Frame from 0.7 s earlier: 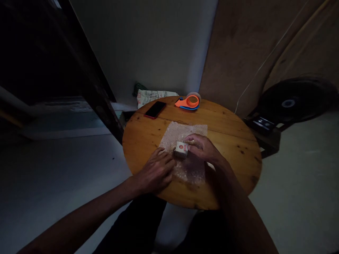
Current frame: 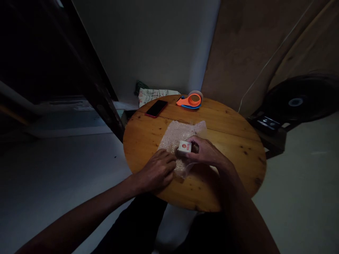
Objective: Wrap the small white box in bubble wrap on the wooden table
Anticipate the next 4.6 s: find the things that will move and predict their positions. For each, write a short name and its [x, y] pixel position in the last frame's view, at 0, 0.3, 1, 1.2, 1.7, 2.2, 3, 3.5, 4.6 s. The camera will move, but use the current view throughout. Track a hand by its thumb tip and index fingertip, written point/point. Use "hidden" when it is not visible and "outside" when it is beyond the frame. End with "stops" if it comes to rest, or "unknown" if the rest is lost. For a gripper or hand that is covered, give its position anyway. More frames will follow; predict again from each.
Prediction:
bubble wrap sheet: [181, 148] [182, 147] [186, 140] [187, 141] [185, 143] [185, 143] [184, 143] [183, 140] [176, 139]
left hand: [173, 171]/[174, 172] [173, 170]/[174, 172] [179, 144]/[180, 144] [179, 144]/[180, 143] [178, 146]/[180, 144] [178, 145]/[180, 142] [178, 144]/[182, 142] [179, 144]/[183, 142] [166, 148]/[159, 147]
right hand: [188, 154]/[187, 144] [187, 154]/[188, 145] [193, 149]/[192, 144] [193, 144]/[195, 146] [190, 147]/[192, 149] [190, 146]/[192, 147] [189, 145]/[189, 149] [185, 147]/[182, 147] [180, 152]/[177, 148]

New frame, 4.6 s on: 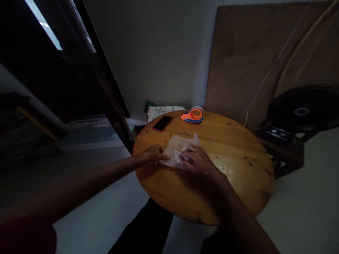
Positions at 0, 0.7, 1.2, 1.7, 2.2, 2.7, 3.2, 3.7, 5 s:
bubble wrap sheet: [179, 150] [181, 150] [184, 147] [188, 149] [192, 155] [191, 153] [190, 151] [186, 149] [183, 149]
left hand: [170, 159]/[164, 158] [177, 153]/[177, 154] [184, 155]/[182, 156] [185, 162]/[186, 161] [186, 163]/[187, 162] [186, 163]/[189, 160] [187, 163]/[190, 161] [187, 163]/[191, 159] [184, 159]/[184, 158]
right hand: [182, 162]/[180, 158] [181, 162]/[178, 157] [183, 162]/[180, 148] [194, 159]/[188, 146] [203, 159]/[205, 156] [198, 161]/[203, 153] [197, 159]/[198, 153] [192, 155]/[193, 149] [187, 157]/[187, 146]

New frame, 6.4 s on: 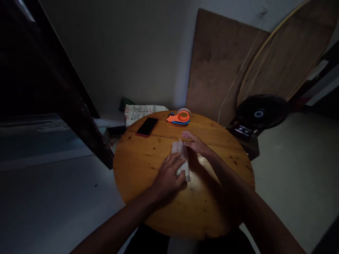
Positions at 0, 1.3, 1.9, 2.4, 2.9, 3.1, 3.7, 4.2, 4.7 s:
left hand: [182, 172]/[186, 163] [182, 172]/[188, 161] [182, 172]/[189, 162] [182, 172]/[189, 162] [183, 173]/[189, 162] [183, 172]/[188, 165] [183, 172]/[188, 165] [181, 172]/[186, 163] [181, 171]/[169, 151]
right hand: [184, 142]/[181, 134] [184, 145]/[186, 146] [182, 146]/[185, 144] [181, 146]/[183, 146] [180, 147]/[181, 148] [180, 148]/[181, 148] [182, 144]/[181, 143] [183, 146]/[183, 144] [184, 161]/[185, 159]

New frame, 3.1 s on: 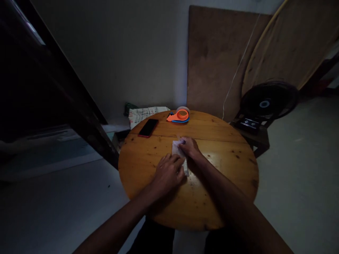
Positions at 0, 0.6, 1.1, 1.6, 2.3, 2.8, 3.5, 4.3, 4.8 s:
bubble wrap sheet: [180, 154] [180, 152] [179, 152] [178, 161] [178, 168] [176, 172] [176, 177] [176, 154] [176, 153]
left hand: [181, 168]/[187, 161] [181, 168]/[187, 161] [180, 168]/[185, 160] [180, 167]/[167, 148] [176, 168]/[177, 162] [169, 184]/[175, 174] [175, 181]/[174, 175] [175, 155]/[178, 147] [175, 154]/[177, 144]
right hand: [180, 145]/[181, 146] [181, 142]/[180, 140] [180, 143]/[180, 141] [180, 157]/[181, 155] [179, 172]/[178, 170] [180, 180]/[174, 173] [181, 186]/[172, 178] [178, 154]/[180, 141] [181, 152]/[186, 140]

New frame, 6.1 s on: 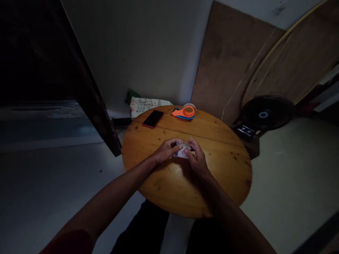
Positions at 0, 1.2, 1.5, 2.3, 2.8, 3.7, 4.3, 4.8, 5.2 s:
right hand: [186, 150]/[189, 138] [189, 149]/[187, 140] [192, 146]/[189, 141] [188, 149]/[184, 149] [186, 151]/[183, 148] stops

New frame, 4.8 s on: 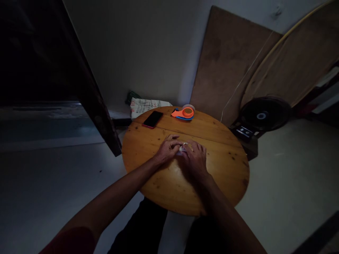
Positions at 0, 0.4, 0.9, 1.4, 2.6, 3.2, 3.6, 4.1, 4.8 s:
left hand: [179, 145]/[184, 144] [178, 145]/[183, 144] [178, 145]/[182, 145] [177, 144]/[181, 142] [178, 146]/[183, 144] [177, 145]/[181, 142] [177, 145]/[181, 142] [181, 150]/[179, 134] [181, 151]/[181, 134]
right hand: [183, 150]/[182, 146] [183, 151]/[182, 145] [184, 151]/[187, 143] [186, 149]/[185, 144] [191, 147]/[188, 143] [188, 148]/[185, 143] [187, 148]/[184, 145] [191, 147]/[191, 139] [191, 146]/[191, 139]

